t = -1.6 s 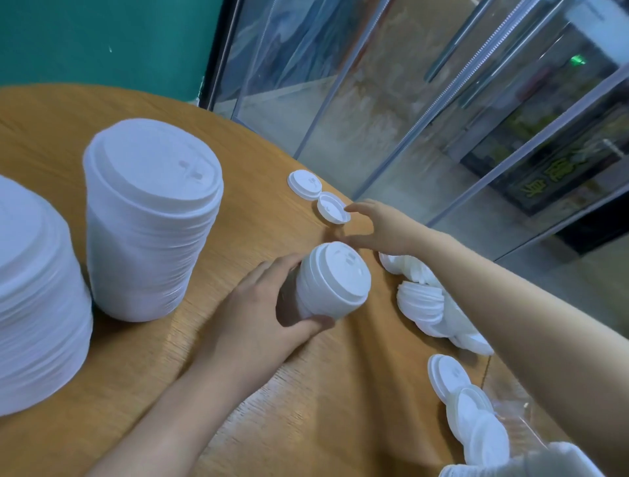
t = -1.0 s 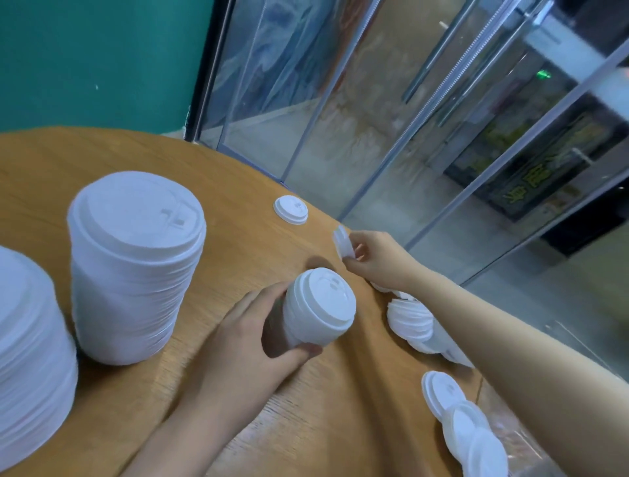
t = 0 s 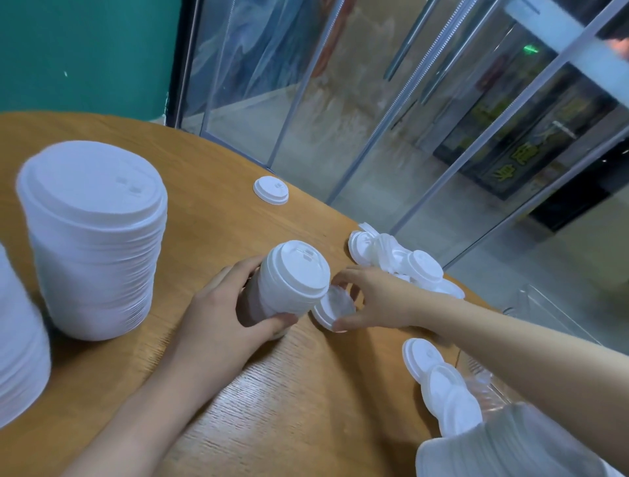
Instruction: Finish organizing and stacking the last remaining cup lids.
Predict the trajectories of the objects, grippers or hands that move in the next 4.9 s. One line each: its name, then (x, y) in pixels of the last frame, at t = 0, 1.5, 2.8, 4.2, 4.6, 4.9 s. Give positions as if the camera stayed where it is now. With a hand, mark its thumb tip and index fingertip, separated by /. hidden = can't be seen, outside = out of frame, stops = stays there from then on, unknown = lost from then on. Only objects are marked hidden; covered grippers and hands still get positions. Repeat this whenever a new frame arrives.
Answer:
stack of small white cup lids: (289, 281) (294, 284) (278, 268) (299, 293) (319, 317) (335, 321)
white plastic cup lid: (333, 308) (309, 270) (291, 251) hidden hidden hidden
white plastic cup lid: (271, 190) (271, 190) (268, 188) (313, 278) (336, 301) (350, 305)
left hand: (291, 324)/(279, 262) (294, 326)/(278, 264) (287, 313)/(264, 251) (304, 340)/(284, 268) (324, 367)/(306, 293) (339, 371)/(321, 300)
right hand: (331, 325)/(331, 287) (297, 246)/(295, 203) (259, 196)/(269, 177) (314, 312)/(293, 248) (417, 342)/(410, 314) (432, 362)/(424, 329)

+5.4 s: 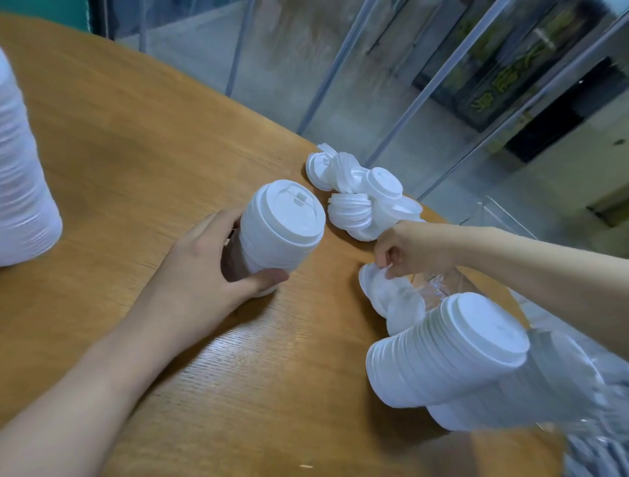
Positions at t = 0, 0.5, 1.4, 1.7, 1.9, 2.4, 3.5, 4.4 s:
white plastic cup lid: (390, 293) (359, 233) (337, 248) (324, 283) (324, 283) (345, 255) (296, 211) (294, 217)
right hand: (386, 273)/(386, 268) (370, 219)/(370, 209) (346, 260)/(343, 239) (337, 292)/(326, 254) (333, 301)/(313, 251) (351, 274)/(334, 231) (292, 237)/(273, 178) (311, 251)/(284, 151)

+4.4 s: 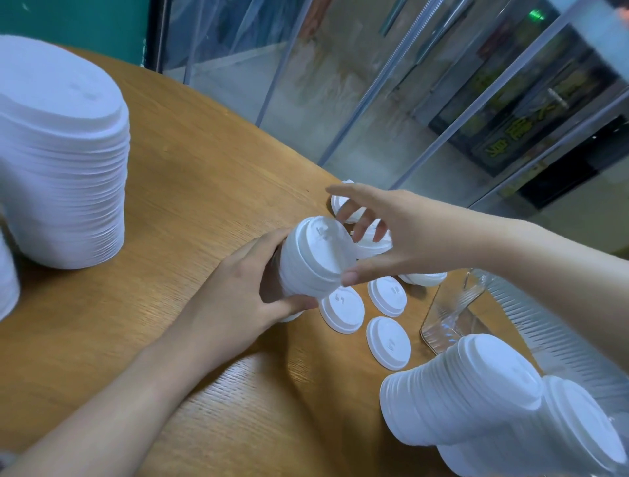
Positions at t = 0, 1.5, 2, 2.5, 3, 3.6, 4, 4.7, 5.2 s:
stack of small white cup lids: (312, 261) (294, 239) (294, 238) (296, 239) (301, 242) stops
white plastic cup lid: (329, 249) (307, 226) hidden hidden hidden hidden hidden hidden hidden
white plastic cup lid: (342, 309) (360, 204) (312, 222) (311, 225) (318, 226) (318, 228) (316, 228) hidden hidden
white plastic cup lid: (389, 343) (389, 343) (389, 343) (389, 343) (387, 342) (381, 301) (372, 198) (320, 228) (320, 228)
left hand: (317, 303)/(304, 235) (305, 284)/(280, 214) (305, 283)/(283, 212) (305, 284)/(282, 214) (310, 285)/(288, 217) stops
right hand: (344, 281)/(323, 190) (361, 217)/(354, 183) (314, 237)/(297, 193) (333, 246)/(310, 177) (396, 360)/(372, 312) (393, 317)/(371, 279) (386, 214)/(368, 167) (322, 256)/(300, 198) (379, 288)/(368, 248)

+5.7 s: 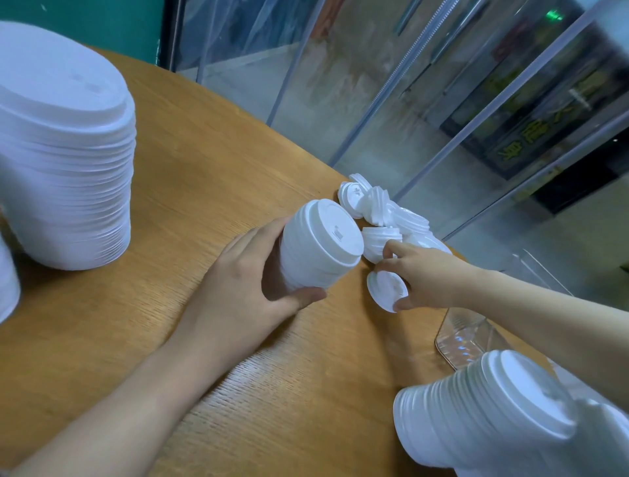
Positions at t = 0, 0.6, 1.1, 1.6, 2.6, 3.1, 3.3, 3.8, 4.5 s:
white plastic cup lid: (387, 290) (393, 309) (390, 310) (408, 223) hidden (352, 206) (352, 197) (376, 210) (368, 203)
small bunch of nested white lids: (379, 242) (379, 242) (379, 242) (379, 242) (379, 242) (379, 242) (389, 240) (391, 258) (404, 179)
left hand: (323, 298)/(302, 223) (322, 298)/(302, 223) (324, 300)/(303, 224) (330, 305)/(302, 225) (341, 291)/(316, 214) stops
right hand: (392, 306)/(374, 272) (402, 312)/(385, 276) (397, 330)/(373, 288) (406, 242)/(387, 192) (365, 240)/(340, 184) (389, 234)/(393, 218) (380, 236)/(383, 228) (377, 272)/(377, 251) (401, 213)/(394, 172)

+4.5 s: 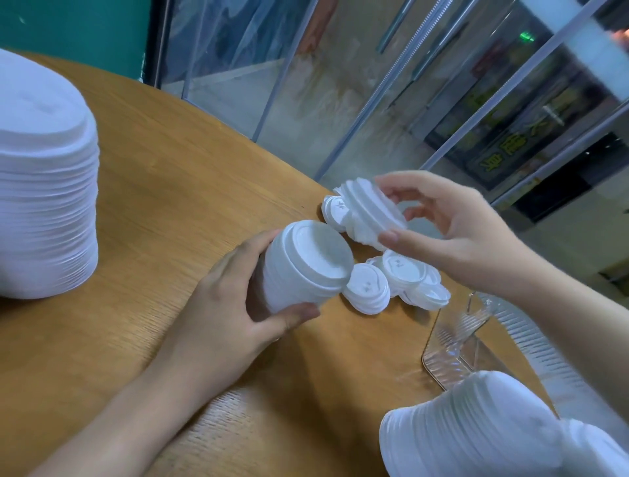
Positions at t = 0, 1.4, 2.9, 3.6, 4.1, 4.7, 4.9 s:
white plastic cup lid: (367, 284) (367, 284) (327, 240) (323, 244) (327, 244) (315, 237) hidden
white plastic cup lid: (369, 295) (369, 295) (369, 295) (369, 295) (367, 291) (373, 235) (341, 233)
right hand: (380, 234)/(374, 191) (366, 267)/(351, 234) (321, 268)/(314, 206) (375, 317)/(361, 264) (366, 314)/(353, 273) (363, 260)/(357, 193) (330, 261)/(323, 199)

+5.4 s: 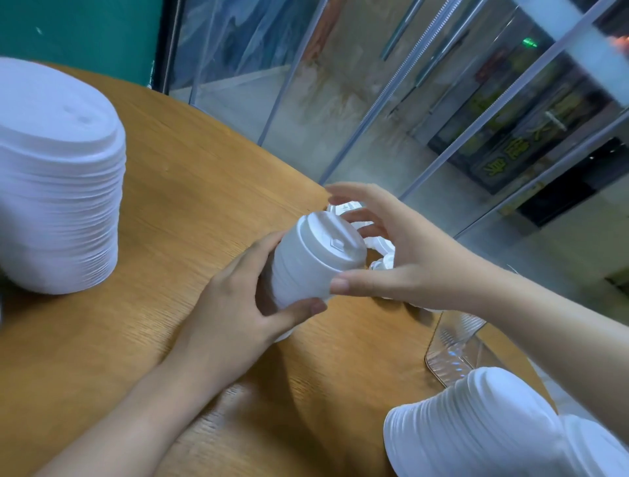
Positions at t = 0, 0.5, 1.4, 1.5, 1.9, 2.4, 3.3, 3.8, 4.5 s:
stack of small white cup lids: (311, 264) (302, 272) (187, 237) (176, 235) (176, 228) stops
white plastic cup lid: (334, 239) (333, 234) (208, 178) (196, 172) stops
white plastic cup lid: (390, 238) (390, 238) (390, 238) (390, 238) (390, 238) (390, 238) (323, 307) (314, 332) (338, 319)
left hand: (325, 309)/(298, 236) (285, 326)/(276, 257) (144, 335)/(156, 284) (131, 336)/(146, 286) (193, 359)/(212, 320) (360, 283)/(374, 266) (323, 319)/(321, 320) (313, 324)/(319, 320) (400, 293)/(404, 282)
right hand: (329, 280)/(325, 196) (340, 243)/(336, 240) (199, 184)/(209, 195) (185, 183)/(196, 192) (292, 355)/(332, 323) (321, 378)/(358, 335) (327, 380)/(362, 339) (310, 357)/(345, 327) (343, 333)/(356, 332)

